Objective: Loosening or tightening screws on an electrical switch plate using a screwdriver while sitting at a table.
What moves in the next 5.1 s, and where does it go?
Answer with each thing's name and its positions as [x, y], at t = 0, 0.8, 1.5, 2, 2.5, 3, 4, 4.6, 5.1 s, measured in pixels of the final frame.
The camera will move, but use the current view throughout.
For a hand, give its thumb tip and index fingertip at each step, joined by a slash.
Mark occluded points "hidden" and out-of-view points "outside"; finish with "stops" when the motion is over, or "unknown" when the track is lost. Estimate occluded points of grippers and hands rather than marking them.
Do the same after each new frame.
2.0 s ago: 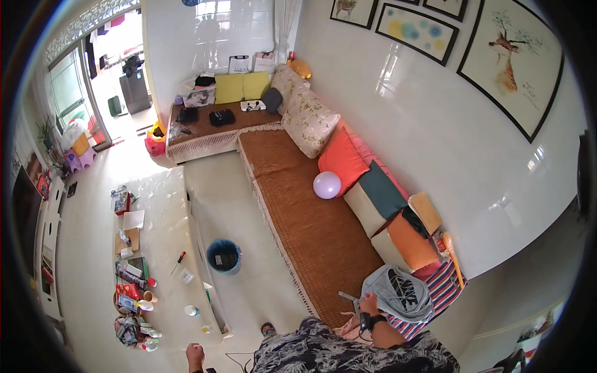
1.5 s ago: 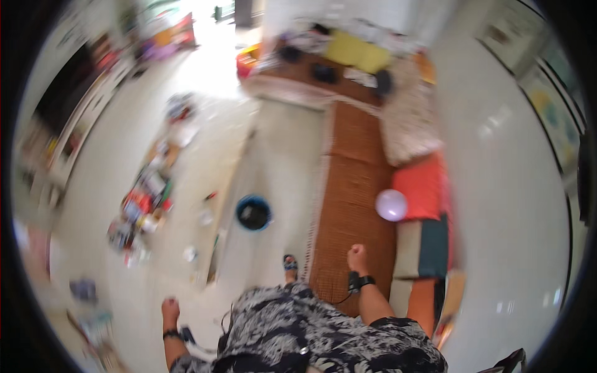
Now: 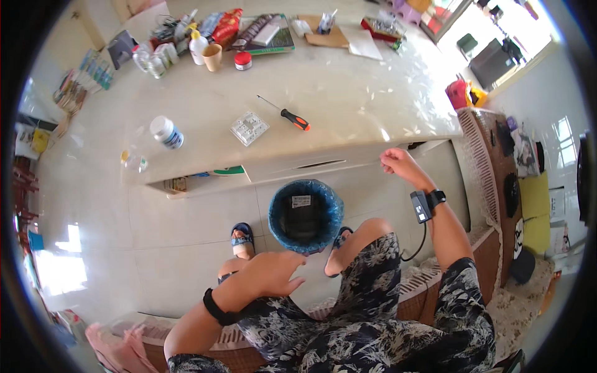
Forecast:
white electrical switch plate: [249, 129] [249, 124] [280, 155] [287, 159] [292, 152] [293, 150] [296, 151] [287, 149] [289, 149]
black and orange screwdriver: [287, 115] [287, 115] [334, 132] [353, 131] [356, 134] [360, 133] [360, 133] [351, 129] [352, 128]
left hand: [300, 278]/[299, 263] [255, 137]/[231, 118] [290, 172]/[264, 149] [288, 186]/[273, 151] [292, 177]/[277, 142] [294, 175]/[280, 142] [295, 176]/[281, 141] [288, 174]/[274, 139] [291, 173]/[277, 139]
right hand: [382, 158]/[381, 159] [301, 127]/[308, 114] [335, 117]/[340, 119] [375, 116]/[369, 114] [382, 117]/[372, 116] [389, 116]/[377, 115] [388, 117]/[377, 115] [376, 112]/[372, 106] [368, 114]/[369, 106]

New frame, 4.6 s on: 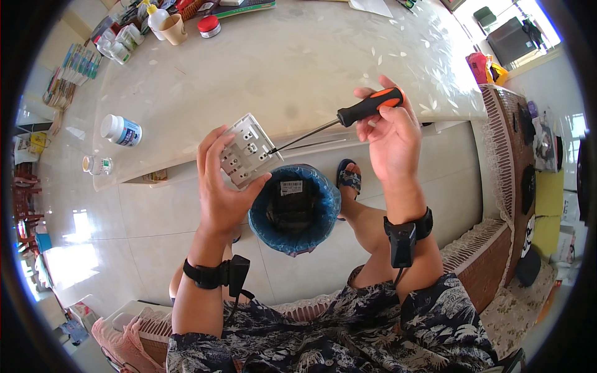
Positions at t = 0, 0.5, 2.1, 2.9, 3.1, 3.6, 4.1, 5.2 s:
right hand: [386, 91]/[380, 81] [373, 94]/[375, 80] [361, 97]/[368, 82] [350, 98]/[360, 84] [359, 97]/[368, 87] [348, 101]/[361, 88] [359, 106]/[370, 88] unknown

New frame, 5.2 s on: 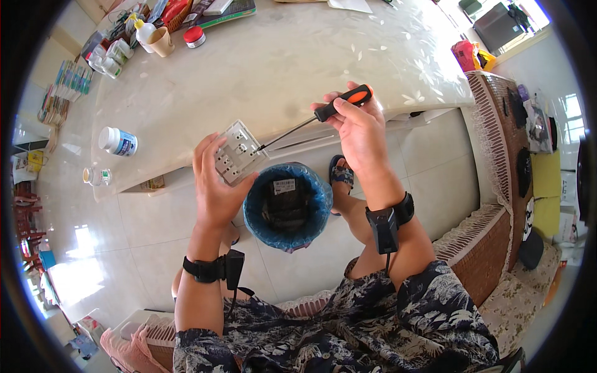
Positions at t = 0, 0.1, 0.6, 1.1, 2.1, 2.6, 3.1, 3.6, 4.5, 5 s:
white electrical switch plate: [237, 153] [237, 153] [237, 152] [235, 152] [233, 153] [234, 154] [236, 154] [233, 154] [224, 143] [219, 146]
black and orange screwdriver: [322, 114] [322, 114] [321, 114] [320, 114] [315, 116] [316, 115] [318, 116] [315, 119] [305, 121] [293, 126]
small metal screw: [256, 151] [255, 151] [255, 150] [253, 153] [250, 155] [251, 155] [254, 155] [250, 156] [242, 146] [234, 149]
left hand: [249, 174]/[224, 137] [249, 174]/[223, 138] [249, 173]/[223, 137] [248, 174]/[222, 138] [245, 174]/[222, 139] [245, 175]/[222, 140] [246, 176]/[224, 139] [244, 175]/[220, 139] [232, 163]/[213, 131] [221, 165]/[209, 134]

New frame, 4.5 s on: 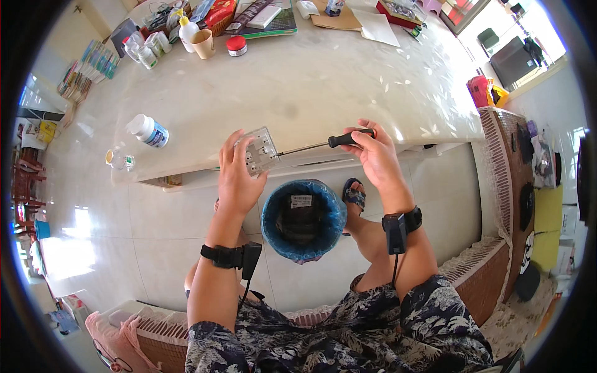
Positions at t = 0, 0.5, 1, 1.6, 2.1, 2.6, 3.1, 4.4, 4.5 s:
white electrical switch plate: [258, 151] [252, 154] [252, 154] [250, 154] [277, 158] [278, 161] [278, 162] [272, 159] [273, 159]
black and orange screwdriver: [335, 142] [324, 146] [325, 147] [333, 139] [322, 170] [320, 171] [319, 172] [324, 155] [324, 155]
small metal screw: [274, 157] [266, 159] [266, 160] [263, 158] [294, 167] hidden hidden hidden hidden
left hand: [262, 171]/[251, 139] [250, 172]/[244, 141] [251, 174]/[245, 142] [251, 172]/[240, 140] [278, 178]/[270, 145] [278, 181]/[275, 147] [276, 181]/[276, 148] [274, 177]/[264, 142] [274, 178]/[265, 143]
right hand: [356, 125]/[357, 121] [352, 124]/[344, 130] [346, 139]/[349, 127] [351, 133]/[356, 126] [298, 166]/[303, 174] [298, 167]/[300, 175] [297, 172]/[297, 173] [307, 160]/[309, 157] [307, 160]/[309, 158]

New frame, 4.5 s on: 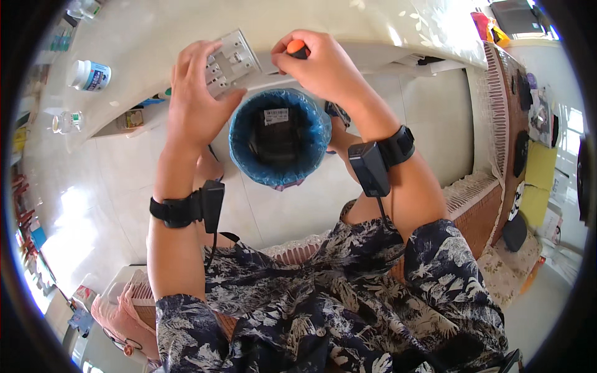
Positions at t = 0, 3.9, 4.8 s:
right hand: [276, 59]/[279, 57] [319, 165]/[316, 167] [322, 173]/[319, 175]

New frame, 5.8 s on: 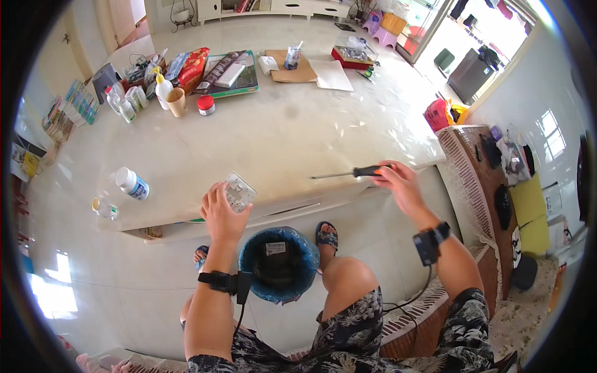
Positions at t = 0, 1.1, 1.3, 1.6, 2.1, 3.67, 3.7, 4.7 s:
white electrical switch plate: [238, 193] [224, 195] [224, 195] [224, 195] [224, 195] [254, 205] [254, 206] hidden
black and orange screwdriver: [358, 173] [308, 158] [303, 167] [307, 172] [331, 179] [326, 179] [326, 179] hidden
small metal screw: [312, 178] [259, 164] [255, 172] hidden hidden hidden hidden hidden
left hand: [247, 205]/[225, 182] [251, 185]/[229, 160] [259, 176]/[254, 164] [241, 177]/[239, 174] [224, 182]/[216, 168] [250, 235]/[238, 194] [250, 234]/[239, 194] unknown
right hand: [383, 168]/[378, 164] [334, 154]/[332, 151] [330, 162]/[329, 157] [332, 168]/[330, 163] [351, 172]/[350, 171] [360, 159]/[342, 167] [359, 159]/[342, 167] unknown

